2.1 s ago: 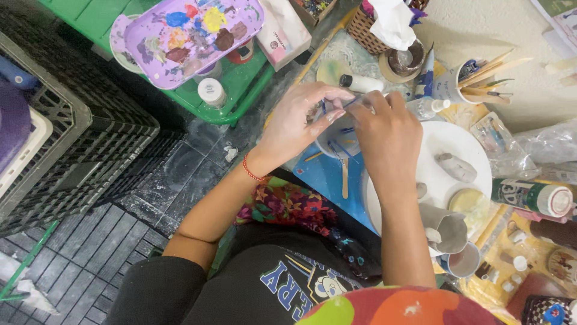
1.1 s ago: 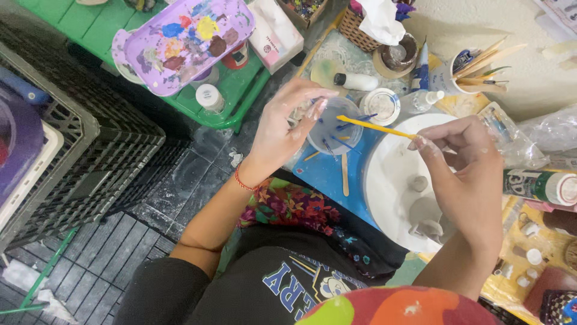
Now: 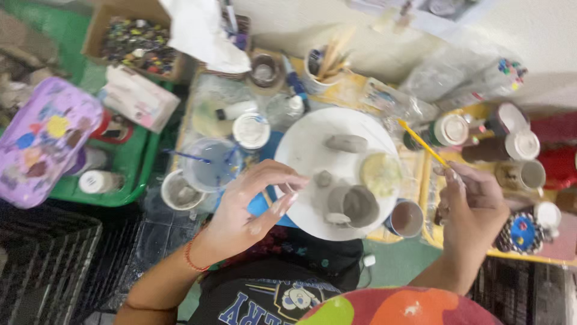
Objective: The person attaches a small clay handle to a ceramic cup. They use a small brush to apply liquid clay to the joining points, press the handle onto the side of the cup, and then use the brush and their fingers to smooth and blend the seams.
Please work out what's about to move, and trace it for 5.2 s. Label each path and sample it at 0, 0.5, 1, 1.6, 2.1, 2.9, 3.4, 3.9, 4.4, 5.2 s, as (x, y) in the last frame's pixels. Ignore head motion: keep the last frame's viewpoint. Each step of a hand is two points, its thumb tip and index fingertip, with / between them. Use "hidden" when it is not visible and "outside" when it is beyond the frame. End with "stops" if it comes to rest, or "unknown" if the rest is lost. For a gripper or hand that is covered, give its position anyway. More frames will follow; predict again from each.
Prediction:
yellow sculpting tool: (426, 147) (458, 185) (439, 181) (446, 158) (487, 203) (389, 263) (379, 260) (377, 259) (373, 258) (358, 242)
left hand: (290, 199)/(301, 180) (373, 161)/(387, 141) (429, 176)/(448, 155) (448, 179)/(460, 172) (429, 182)/(437, 175) (329, 237)/(332, 206) (339, 236)/(347, 220) (342, 229)/(359, 220) stops
right hand: (451, 177)/(455, 169) (483, 203)/(481, 204) (470, 196)/(466, 198) (450, 188)/(450, 182) (485, 202)/(475, 196) (396, 268)/(397, 264) (382, 265)/(394, 263) (381, 262)/(394, 266) (371, 260)/(384, 257) (360, 249)/(371, 250)

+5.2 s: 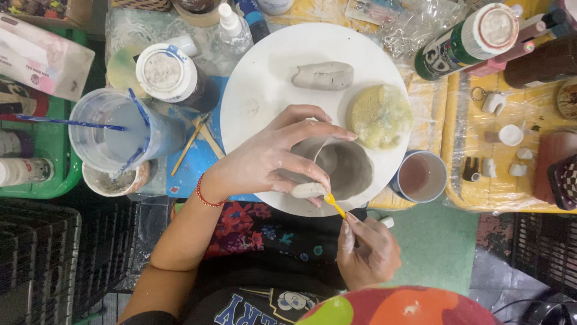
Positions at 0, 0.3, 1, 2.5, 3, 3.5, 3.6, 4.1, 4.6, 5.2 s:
yellow sculpting tool: (341, 211) (338, 213) (334, 214) (342, 215) (340, 214) (348, 210) (350, 211) (357, 214) (400, 224) (396, 191)
gray clay cup with handle: (340, 169) (341, 169) (342, 171) (346, 171) (347, 171) (347, 169) (347, 169) (348, 167) (381, 139) (386, 118)
left hand: (307, 204)/(328, 187) (306, 204)/(327, 188) (302, 201)/(326, 191) (310, 201)/(331, 188) (318, 197)/(334, 189) (319, 209)/(333, 191) (314, 199)/(335, 188) (319, 195)/(343, 189) (366, 189)/(397, 153) (382, 161)/(401, 140)
right hand: (346, 219)/(358, 221) (344, 222)/(353, 222) (335, 228)/(347, 231) (344, 227)/(356, 230) (345, 222)/(357, 230) (352, 215)/(364, 221) (355, 212)/(365, 219) (365, 218)/(374, 225) (399, 239)/(413, 237) (397, 201)/(409, 196)

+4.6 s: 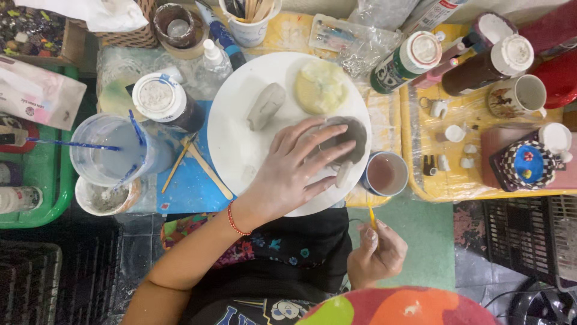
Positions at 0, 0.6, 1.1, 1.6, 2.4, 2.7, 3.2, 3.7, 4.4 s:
yellow sculpting tool: (372, 218) (363, 187) (373, 180) (395, 198) (388, 164) (386, 157) (389, 160) (400, 207) (418, 176)
gray clay cup with handle: (343, 143) (343, 125) (340, 119) (341, 119) (341, 121) (337, 119) (338, 117) (340, 115) (334, 113)
left hand: (332, 184)/(351, 149) (343, 159)/(355, 140) (348, 163)/(365, 136) (350, 159)/(368, 151) (349, 158)/(367, 144) (352, 151)/(377, 117) (351, 172)/(370, 139) (354, 151)/(377, 138) (364, 156)/(393, 124)
right hand: (373, 232)/(385, 228) (365, 196)/(374, 190) (378, 196)/(385, 189) (362, 192)/(392, 188) (367, 160)/(378, 155) (364, 155)/(381, 153) (367, 162)/(386, 152) (399, 220)/(410, 206) (425, 175)/(434, 181)

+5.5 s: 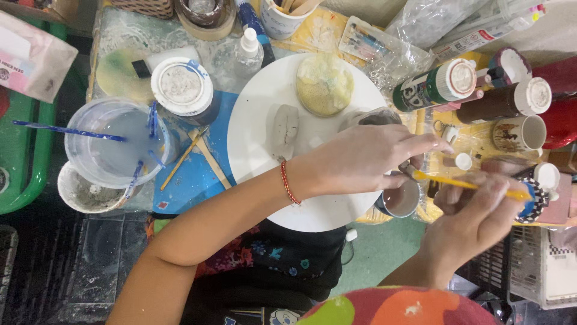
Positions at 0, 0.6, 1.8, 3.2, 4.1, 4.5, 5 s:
yellow sculpting tool: (469, 185) (443, 155) (458, 209) (453, 209) (461, 218) (446, 217) (451, 219)
right hand: (502, 183)/(486, 183) (469, 144)/(453, 151) (480, 215)/(470, 214) (478, 215)/(463, 219) (486, 223)/(473, 223) (458, 226)/(459, 222) (461, 233)/(468, 224)

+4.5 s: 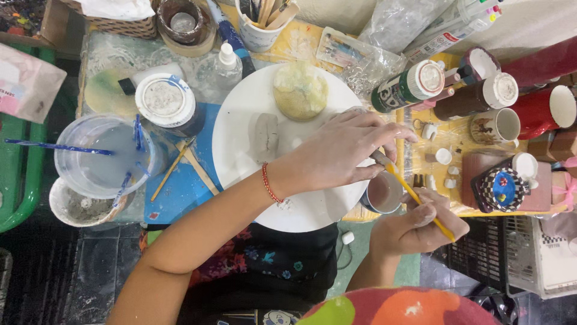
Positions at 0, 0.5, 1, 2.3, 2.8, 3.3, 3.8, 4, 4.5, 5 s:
yellow sculpting tool: (420, 201) (425, 204) (428, 202) (418, 193) (431, 215) (424, 222) (391, 214) (406, 214) (382, 203) (387, 202)
left hand: (379, 179)/(414, 132) (380, 172)/(412, 130) (377, 171)/(410, 131) (373, 178)/(395, 164) (382, 177)/(393, 167) (371, 178)/(414, 140) (355, 175)/(394, 132) (355, 165)/(387, 130) (347, 162)/(389, 114) (344, 161)/(378, 88)
right hand: (430, 208)/(433, 205) (434, 214)/(442, 207) (436, 212)/(440, 202) (424, 193)/(432, 191) (443, 225)/(449, 219) (436, 231)/(440, 227) (410, 230)/(414, 224) (414, 231)/(417, 228) (384, 207)/(391, 208) (389, 210)/(396, 208)

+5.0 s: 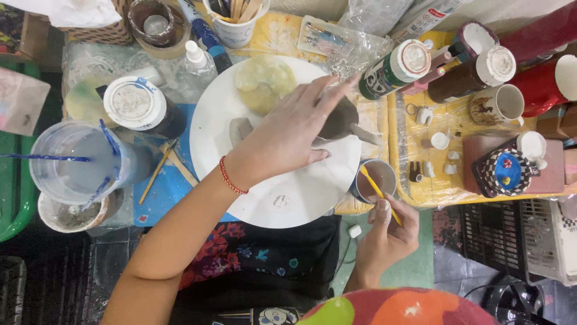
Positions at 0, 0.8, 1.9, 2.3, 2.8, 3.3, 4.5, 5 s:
yellow sculpting tool: (380, 194) (369, 184) (354, 175) (358, 177) (351, 173) (350, 171) (350, 185) (344, 194)
gray clay cup with handle: (334, 119) (322, 137) (310, 155) (310, 154) (308, 155) (307, 155) (305, 164) (304, 165)
left hand: (330, 154)/(353, 76) (340, 174)/(325, 102) (332, 192)/(317, 119) (332, 191)/(317, 119) (331, 193)/(318, 118) (329, 192)/(317, 117) (316, 202)/(322, 122) (309, 202)/(318, 117)
right hand: (383, 203)/(389, 200) (371, 198)/(389, 191) (356, 185)/(369, 178) (361, 188)/(373, 179) (356, 183)/(364, 175) (355, 181)/(364, 173) (358, 199)/(369, 195) (348, 203)/(362, 207)

